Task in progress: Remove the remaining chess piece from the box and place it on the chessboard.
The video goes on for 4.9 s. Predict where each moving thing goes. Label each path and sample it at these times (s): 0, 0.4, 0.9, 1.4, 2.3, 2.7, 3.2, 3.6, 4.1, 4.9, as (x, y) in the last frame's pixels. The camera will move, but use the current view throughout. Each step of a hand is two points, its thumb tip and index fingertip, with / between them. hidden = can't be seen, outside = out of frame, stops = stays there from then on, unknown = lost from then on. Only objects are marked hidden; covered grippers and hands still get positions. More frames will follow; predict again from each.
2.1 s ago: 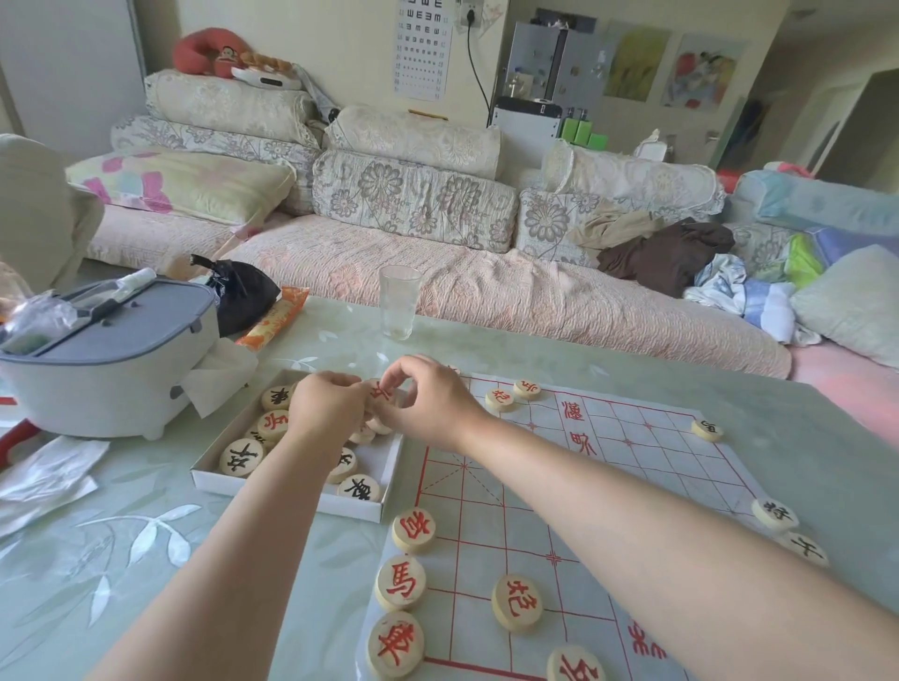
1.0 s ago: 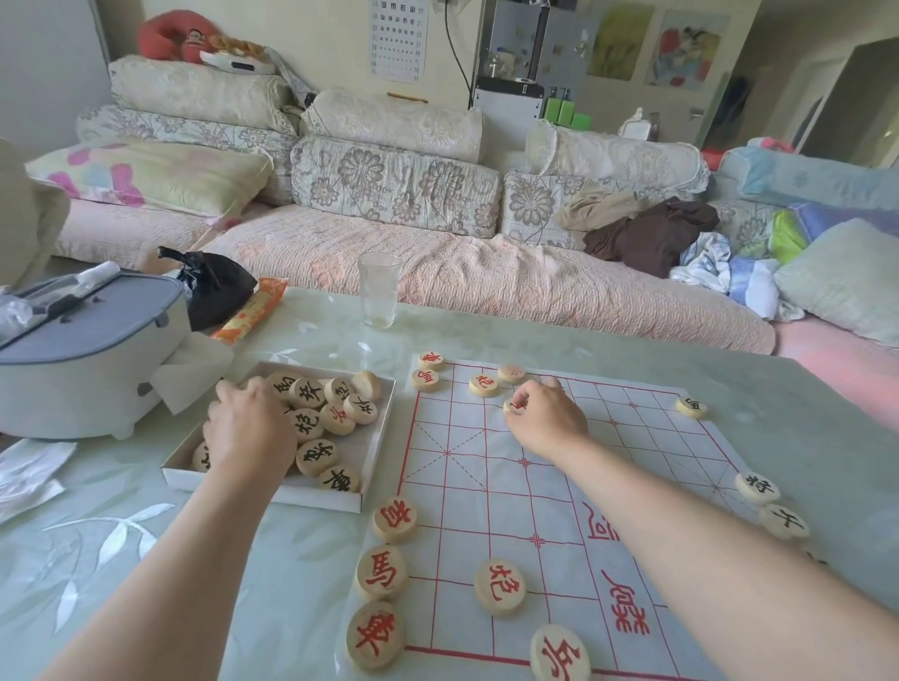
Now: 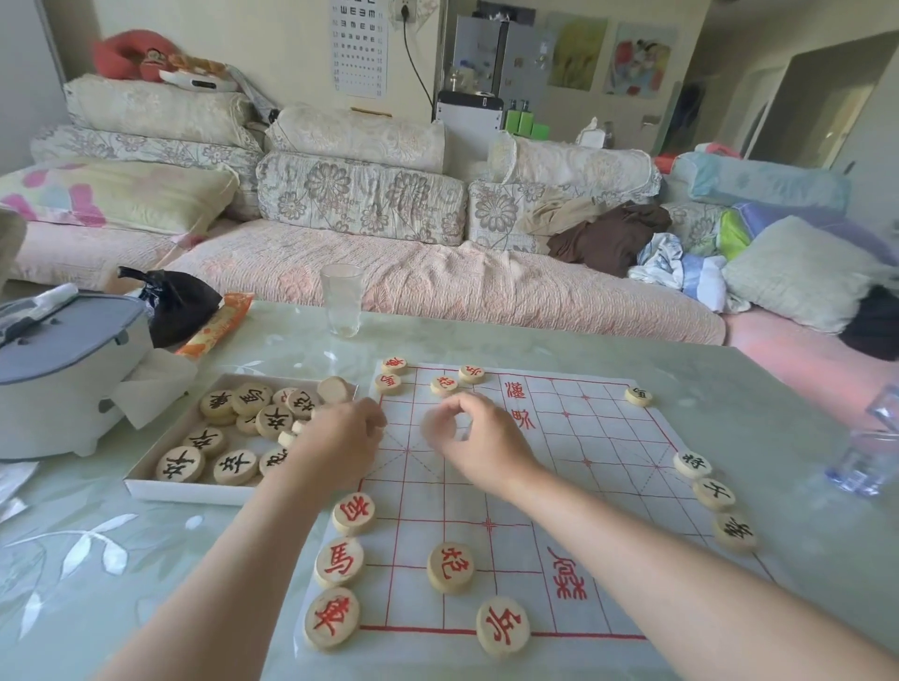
red soldier chess piece: (440, 425) (487, 446) hidden hidden hidden hidden hidden hidden hidden hidden
red advisor chess piece: hidden hidden hidden hidden (275, 399) (277, 406) (280, 409) (302, 413) (398, 447) (425, 466)
red soldier chess piece: hidden hidden hidden hidden hidden hidden (313, 426) (342, 418) (475, 472) (489, 528)
left hand: (376, 420)/(382, 419) (339, 431)/(339, 408) (325, 421)/(341, 413) (266, 431)/(268, 415) (262, 406)/(262, 389) (243, 407)/(257, 384) (241, 410)/(260, 384) (281, 397)/(292, 385) (382, 437)/(397, 427) (423, 455)/(412, 450)
right hand: (424, 428)/(437, 418) (477, 448)/(489, 439) (430, 429)/(422, 421) (336, 393)/(339, 379) (270, 414)/(269, 396) (326, 432)/(289, 413) (311, 445)/(297, 410) (329, 442)/(328, 399) (471, 496)/(459, 455) (420, 493)/(423, 458)

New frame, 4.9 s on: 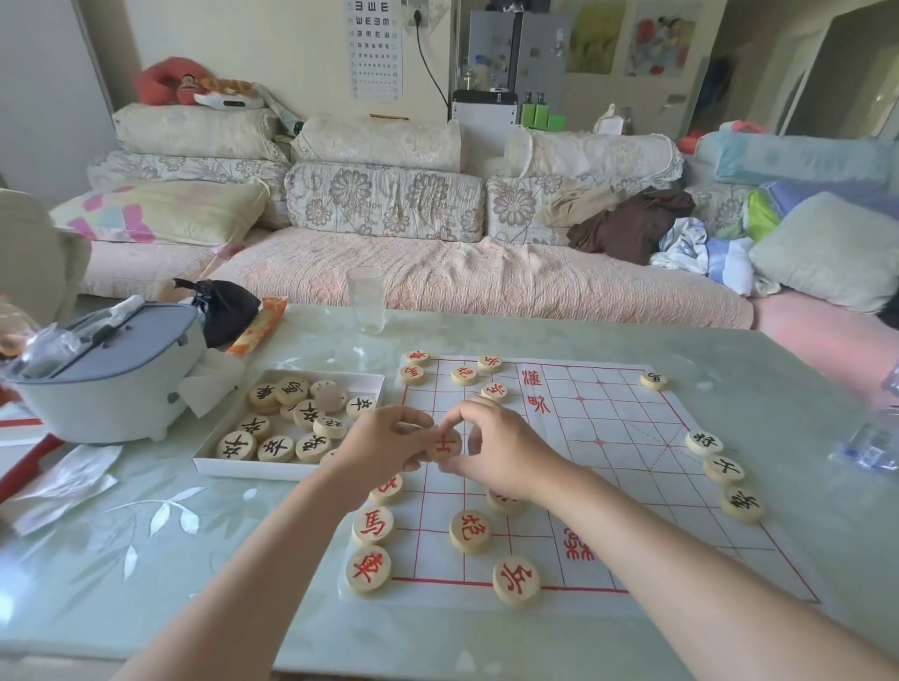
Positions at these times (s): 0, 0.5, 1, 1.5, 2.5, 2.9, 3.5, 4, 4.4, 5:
red advisor chess piece: (444, 445) (425, 451) (387, 455) stops
red general chess piece: hidden hidden hidden hidden (313, 389) (316, 391) (330, 395) (394, 391) (395, 423) (401, 427)
black cannon chess piece: hidden hidden hidden hidden (269, 395) (274, 400) (292, 400) (319, 397) (344, 406) (456, 413)
left hand: (441, 433)/(431, 430) (383, 467)/(376, 423) (348, 436)/(342, 410) (302, 430)/(300, 411) (244, 397)/(258, 373) (253, 402)/(267, 376) (273, 400)/(286, 378) (297, 397)/(311, 373) (325, 397)/(336, 380) (455, 415)/(446, 409)
right hand: (438, 466)/(440, 436) (416, 461)/(426, 445) (380, 439)/(389, 446) (344, 390)/(326, 372) (323, 382)/(308, 375) (321, 396)/(308, 384) (310, 405)/(321, 397) (385, 396)/(396, 388) (394, 424)/(398, 421) (458, 438)/(471, 403)

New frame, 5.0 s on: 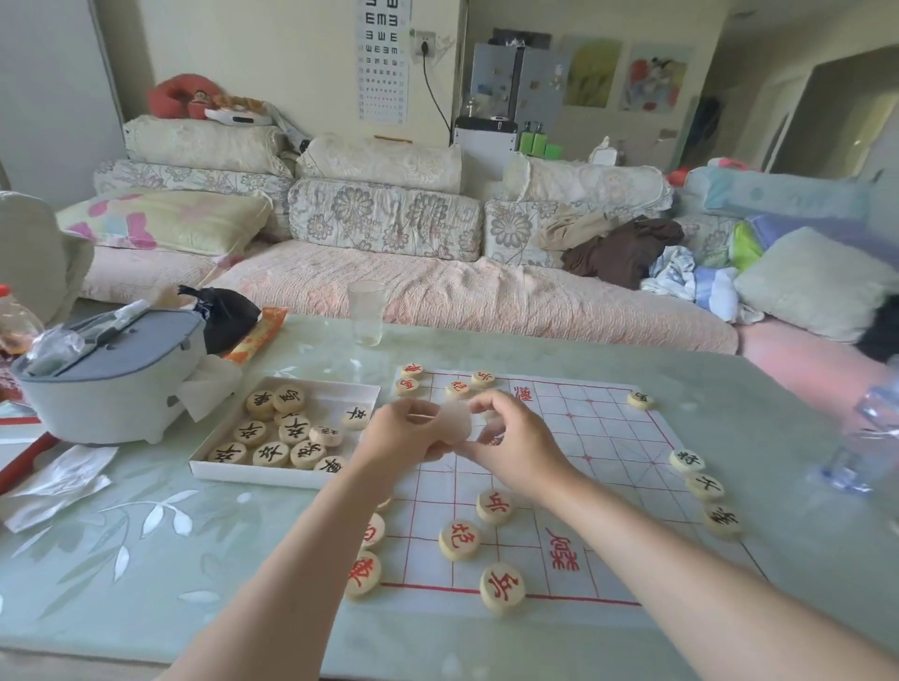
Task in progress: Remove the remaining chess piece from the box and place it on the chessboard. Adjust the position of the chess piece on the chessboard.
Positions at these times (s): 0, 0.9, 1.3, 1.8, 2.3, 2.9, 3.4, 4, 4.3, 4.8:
black cannon chess piece: (452, 423) (663, 526) (666, 557) hidden hidden hidden hidden hidden hidden (672, 558)
black elephant chess piece: (327, 434) (327, 434) (327, 434) (327, 434) (327, 434) (327, 434) (330, 432) (333, 429) (427, 427) (611, 419)
black cannon chess piece: (308, 452) (308, 452) (308, 452) (308, 452) (308, 452) (297, 440) (288, 430) (293, 419) (377, 410) (531, 423)
left hand: (451, 424)/(443, 418) (515, 513)/(520, 493) (519, 508)/(519, 483) (451, 462)/(450, 445) (294, 447)/(302, 427) (291, 443)/(298, 423) (272, 414)/(288, 402) (268, 419)/(292, 395) (364, 400)/(379, 381) (523, 406)/(529, 400)
right hand: (454, 446)/(467, 413) (667, 539)/(677, 524) (661, 535)/(673, 537) (511, 479)/(504, 475) (353, 439)/(347, 421) (307, 429)/(345, 437) (305, 449)/(303, 418) (316, 444)/(322, 422) (406, 430)/(421, 417) (597, 422)/(605, 416)

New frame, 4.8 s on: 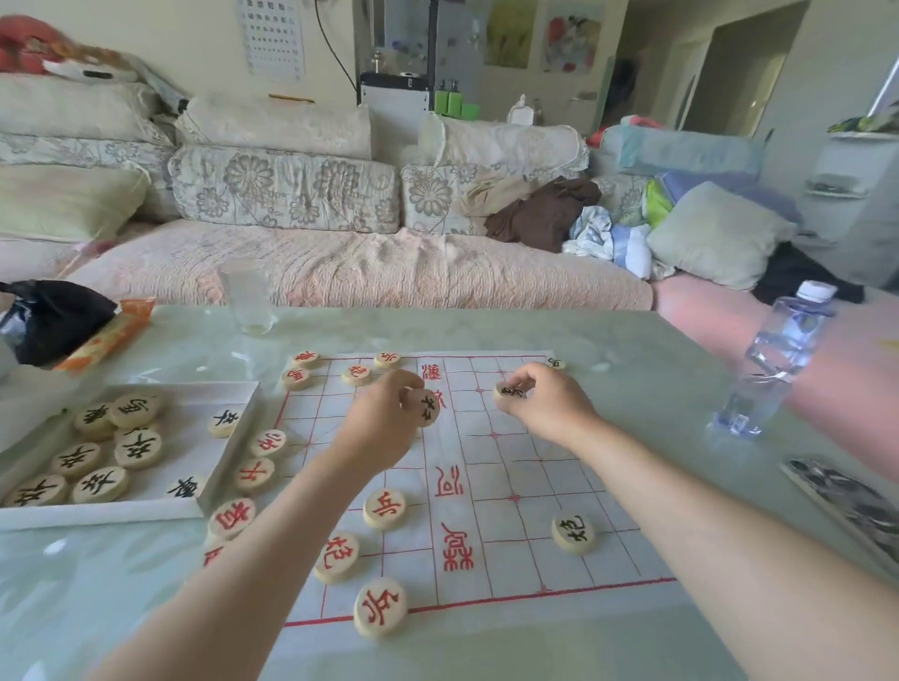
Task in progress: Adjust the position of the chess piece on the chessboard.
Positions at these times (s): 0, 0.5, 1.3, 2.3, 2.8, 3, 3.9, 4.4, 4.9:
black elephant chess piece: (511, 392) (572, 379) hidden (569, 383) stops
black cannon chess piece: (424, 406) (515, 386) (502, 371) stops
black soldier chess piece: (225, 421) (225, 421) (225, 421) (225, 421) (225, 420) (225, 419) (221, 421) (325, 410) (479, 410)
black soldier chess piece: (138, 447) (138, 447) (138, 447) (138, 447) (138, 447) hidden hidden (202, 408) (377, 414)
left hand: (410, 390)/(419, 381) (519, 371)/(512, 368) (488, 367)/(488, 367) (458, 379)/(456, 368) (249, 397)/(259, 391) (171, 423)/(188, 412) (156, 448)/(146, 427) (192, 416)/(220, 386) (384, 417)/(384, 391)
right hand: (496, 397)/(505, 389) (564, 383)/(573, 374) (496, 382)/(501, 364) (476, 358)/(471, 357) (304, 405)/(295, 402) (227, 427)/(220, 419) (190, 436)/(193, 398) (303, 420)/(308, 382) (466, 416)/(468, 395)

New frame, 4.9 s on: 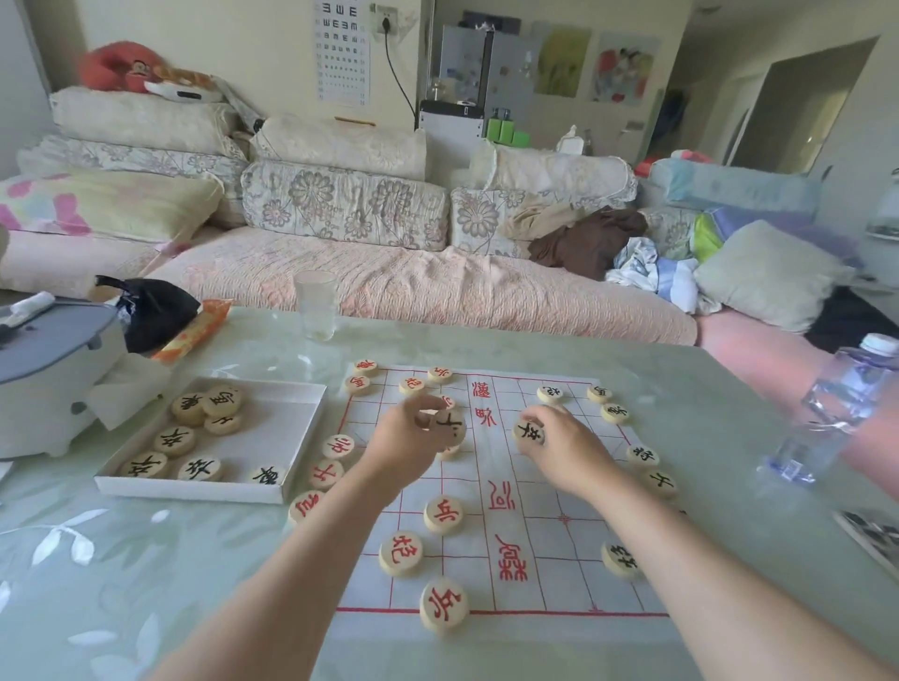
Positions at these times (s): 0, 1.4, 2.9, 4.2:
black soldier chess piece: (531, 431) (541, 450) stops
black soldier chess piece: (445, 427) (553, 481) (573, 516) (573, 516)
black chariot chess piece: (267, 476) (267, 476) (267, 476) (298, 427)
black soldier chess piece: (199, 470) (199, 470) hidden (274, 452)
left hand: (449, 430)/(449, 406) (521, 486)/(520, 470) (211, 457)/(231, 440) (272, 430)/(288, 423)
right hand: (520, 436)/(522, 416) (544, 486)/(549, 470) (283, 460)/(259, 452) (304, 421)/(287, 410)

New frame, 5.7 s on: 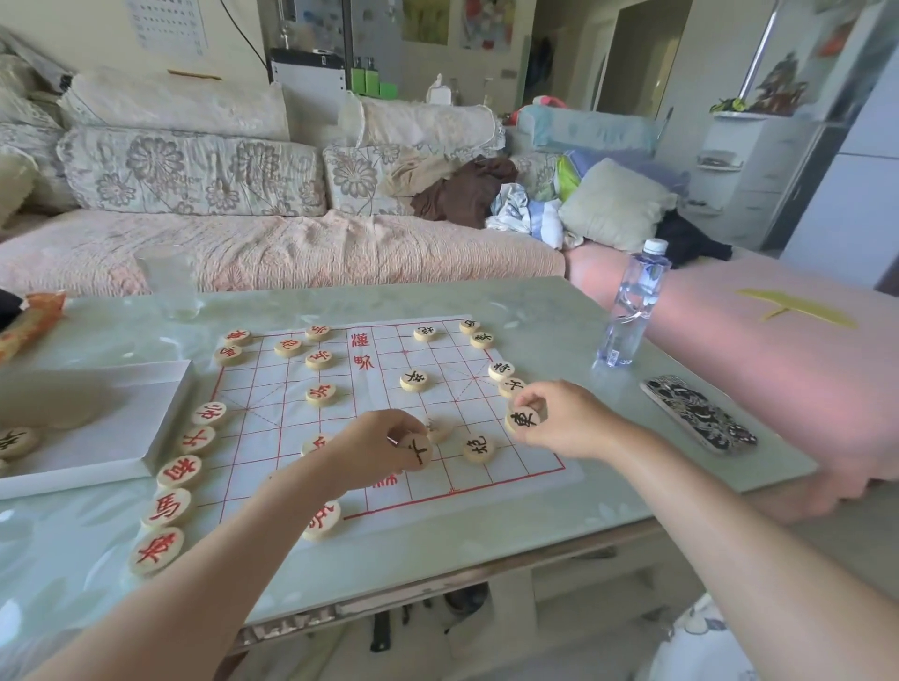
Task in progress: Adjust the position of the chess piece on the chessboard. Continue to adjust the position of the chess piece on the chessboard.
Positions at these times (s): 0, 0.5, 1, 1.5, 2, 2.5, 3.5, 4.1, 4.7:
black chariot chess piece: (524, 418) (561, 457) (562, 457) (563, 457) (563, 457) (563, 457) hidden hidden hidden
black soldier chess piece: (413, 449) (433, 455) (448, 455) (457, 479) (450, 492) hidden hidden hidden hidden
black soldier chess piece: outside outside outside outside outside outside (47, 461) (66, 460) (92, 403)
black soldier chess piece: (7, 443) (7, 443) (7, 443) (7, 443) (7, 443) (7, 443) (55, 422) (64, 429) (125, 393)
left hand: (414, 461)/(426, 437) (434, 452)/(442, 443) (449, 453)/(443, 447) (421, 480)/(430, 458) (367, 442)/(374, 420) (113, 423)/(128, 405) outside/(26, 440) (24, 453)/(45, 451) (59, 389)/(68, 379)
right hand: (513, 436)/(516, 410) (553, 475)/(556, 450) (454, 482)/(458, 447) (451, 494)/(454, 472) (385, 447)/(385, 446) (167, 432)/(161, 424) (50, 428)/(66, 421) (71, 443)/(48, 432) (107, 407)/(109, 393)

